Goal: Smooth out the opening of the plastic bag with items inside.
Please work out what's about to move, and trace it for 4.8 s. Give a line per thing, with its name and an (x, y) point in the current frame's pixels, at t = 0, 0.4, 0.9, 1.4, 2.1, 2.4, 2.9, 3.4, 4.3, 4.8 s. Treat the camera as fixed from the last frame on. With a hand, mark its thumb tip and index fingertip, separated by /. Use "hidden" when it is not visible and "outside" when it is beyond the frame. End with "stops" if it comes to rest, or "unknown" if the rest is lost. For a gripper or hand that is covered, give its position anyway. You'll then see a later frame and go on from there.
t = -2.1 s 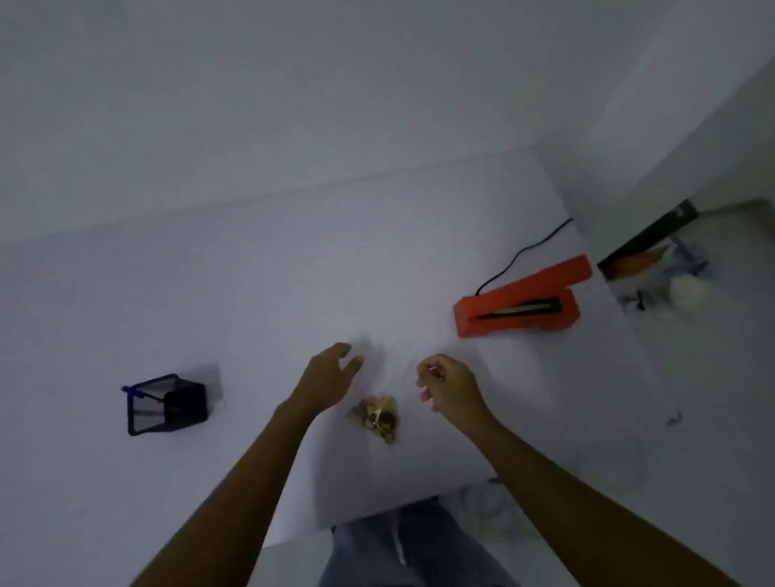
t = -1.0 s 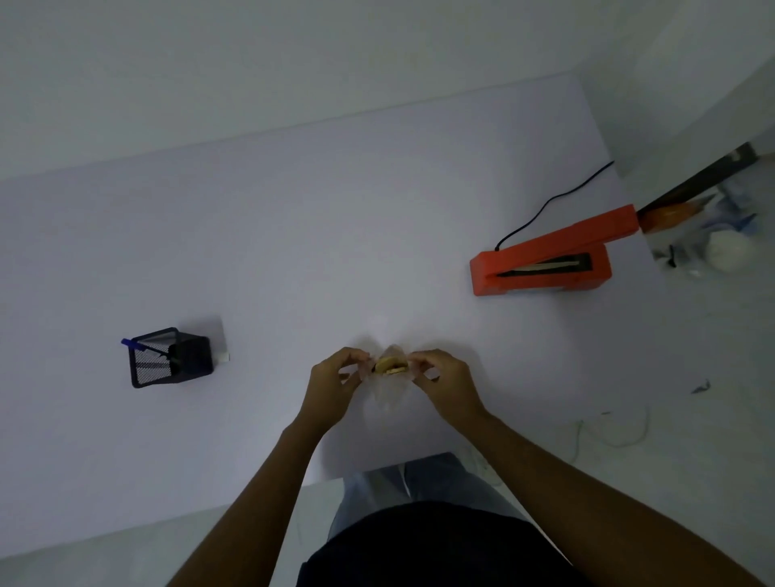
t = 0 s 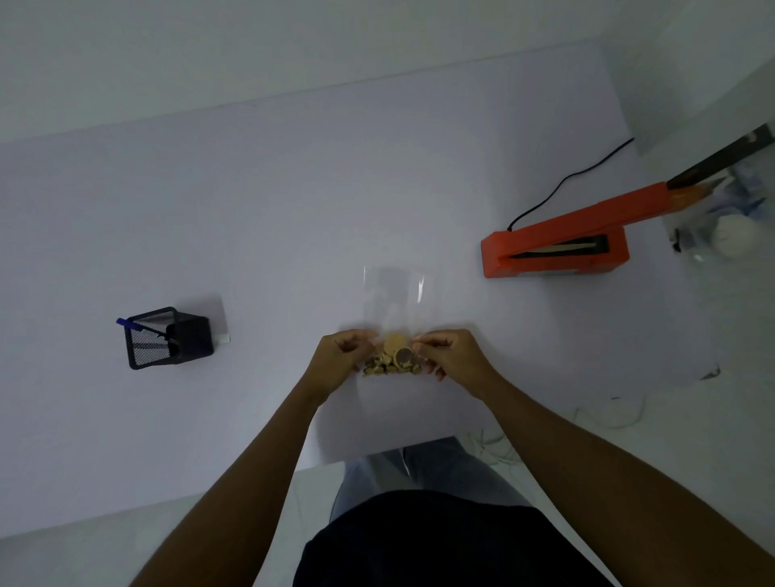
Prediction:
left hand: (375, 343)/(377, 338) (370, 345)/(371, 351) (367, 337)/(361, 349) (361, 345)/(369, 345) (436, 387)/(412, 335) (437, 393)/(412, 336) (439, 397)/(413, 335) (440, 398)/(413, 335) (438, 397)/(414, 335) (429, 385)/(409, 341)
right hand: (417, 346)/(414, 342) (411, 346)/(415, 355) (405, 346)/(413, 356) (410, 348)/(422, 363) (427, 300)/(413, 311) (404, 297)/(393, 309) (410, 283)/(392, 290) (395, 258)/(381, 269) (423, 304)/(428, 284) (410, 325)/(414, 325)

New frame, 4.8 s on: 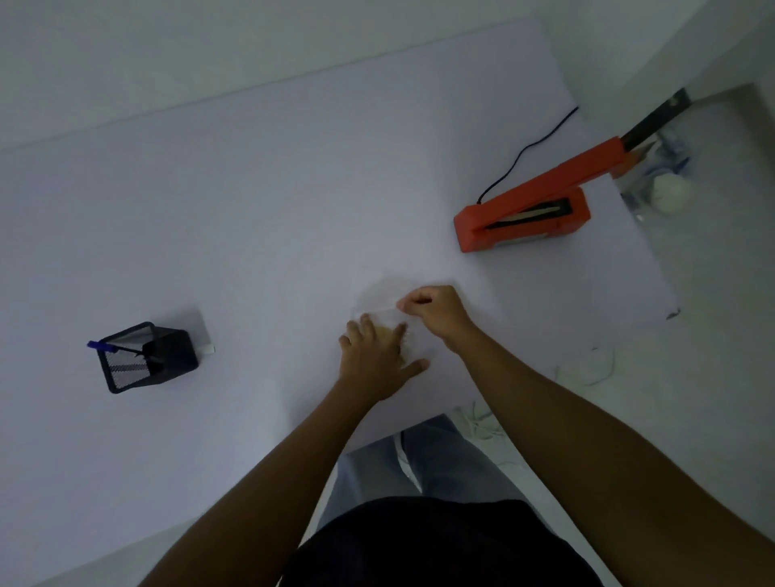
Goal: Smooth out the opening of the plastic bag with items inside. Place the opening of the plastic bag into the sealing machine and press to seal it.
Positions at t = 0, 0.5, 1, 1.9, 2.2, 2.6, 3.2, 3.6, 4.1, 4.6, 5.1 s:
clear plastic bag of brass-colored parts: (386, 318) (411, 319) (534, 285) (540, 265) (539, 265) (535, 266) (534, 266) (535, 266) (540, 266) stops
orange heat sealing machine: (527, 211) (527, 211) (527, 211) (527, 211) (527, 211) (527, 211) (527, 211) (549, 203) (531, 210) (519, 217) (516, 218)
left hand: (427, 361)/(399, 324) (395, 304)/(397, 311) (514, 273)/(520, 281) (510, 235)/(514, 241) (509, 231)/(513, 237) (504, 232)/(502, 240) (500, 232)/(499, 237) (498, 233)/(496, 236) (503, 230)/(509, 237) (505, 232)/(516, 240) (506, 233)/(518, 239)
right hand: (398, 307)/(402, 307) (436, 313)/(435, 313) (564, 260)/(555, 269) (559, 232)/(552, 238) (553, 232)/(548, 236) (551, 230)/(546, 236) (613, 188)/(618, 214) (619, 143)/(615, 152) (611, 171)/(610, 182) (593, 189)/(596, 198) (592, 193)/(588, 198)

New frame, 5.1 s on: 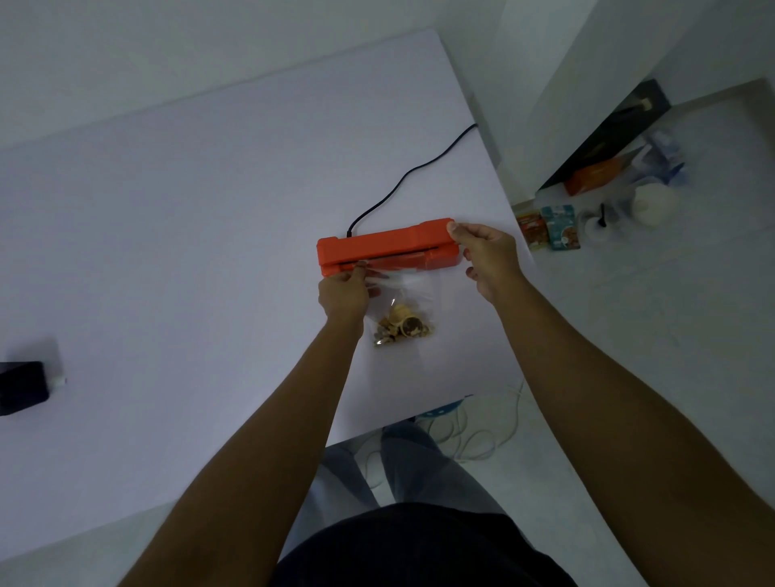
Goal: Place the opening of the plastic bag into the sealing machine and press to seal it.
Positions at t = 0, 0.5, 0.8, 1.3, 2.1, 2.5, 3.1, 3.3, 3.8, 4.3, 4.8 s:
clear plastic bag of brass-colored parts: (400, 305) (401, 306) (401, 306) (400, 305) (397, 304) (396, 294) (417, 261) (420, 263) (305, 330) (175, 345) (194, 325)
left hand: (358, 267)/(367, 275) (358, 269)/(367, 277) (359, 268)/(366, 277) (359, 267)/(367, 277) (357, 268)/(363, 272) (353, 261)/(359, 258) (388, 242)/(396, 242) (379, 253)/(388, 251) (261, 323)/(273, 323) (102, 336)/(116, 341) (150, 346)/(149, 351)
right hand: (450, 225)/(453, 230) (450, 226)/(452, 230) (449, 227)/(453, 230) (451, 226)/(454, 225) (427, 199)/(409, 177) (444, 250)/(445, 225) (453, 252)/(450, 238) (458, 254)/(442, 260) (332, 347)/(327, 326) (196, 363)/(197, 358) (202, 331)/(206, 330)

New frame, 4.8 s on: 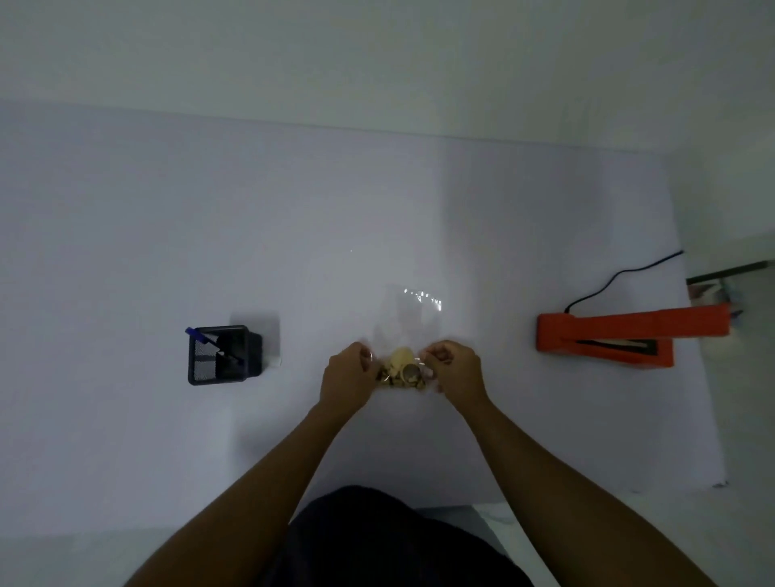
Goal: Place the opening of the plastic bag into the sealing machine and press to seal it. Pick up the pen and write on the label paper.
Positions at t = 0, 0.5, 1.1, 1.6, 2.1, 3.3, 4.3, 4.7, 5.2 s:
blue marker pen: (206, 340) (206, 340) (206, 340) (209, 324) (286, 340) (305, 355) (290, 355) (280, 352) (278, 371)
black mesh pen holder: (225, 355) (225, 355) (237, 350) (227, 346) (201, 312) (192, 314) stops
left hand: (379, 358)/(370, 361) (366, 353)/(355, 347) (195, 359)/(195, 356) (188, 355)/(190, 369) (157, 317)/(151, 315) (210, 368)/(204, 373) (259, 363)/(260, 360) (256, 365)/(256, 366) (255, 371)/(257, 377)
right hand: (423, 358)/(427, 358) (437, 339)/(442, 340) (229, 348)/(228, 336) (206, 330)/(212, 332) (274, 347)/(264, 327) (286, 334)/(270, 368) (270, 335)/(266, 338) (260, 334)/(257, 342) (263, 348)/(258, 374)

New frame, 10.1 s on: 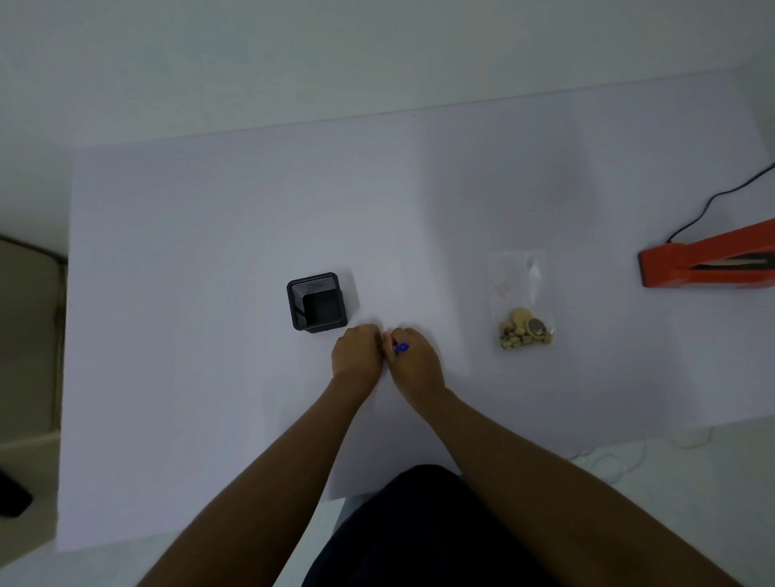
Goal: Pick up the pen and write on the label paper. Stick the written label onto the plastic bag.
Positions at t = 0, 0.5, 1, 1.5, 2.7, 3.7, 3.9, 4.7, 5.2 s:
blue marker pen: (398, 349) (401, 350) (400, 348) (401, 346) (405, 347) (406, 351) (411, 333) (412, 291) (315, 262)
small blue pen cap: hidden hidden hidden hidden hidden (334, 352) (347, 339) (353, 308) (260, 277)
left hand: (371, 341)/(377, 350) (377, 342)/(378, 350) (378, 342)/(378, 351) (379, 346)/(378, 351) (382, 345)/(379, 350) (336, 353)/(336, 361) (337, 336)/(347, 337) (333, 304)/(359, 315) (235, 272)/(262, 298)
right hand: (387, 335)/(391, 353) (392, 339)/(393, 352) (393, 336)/(392, 351) (393, 337)/(391, 351) (397, 333)/(396, 353) (388, 333)/(392, 358) (394, 309)/(376, 331) (393, 255)/(367, 297) (330, 231)/(306, 264)

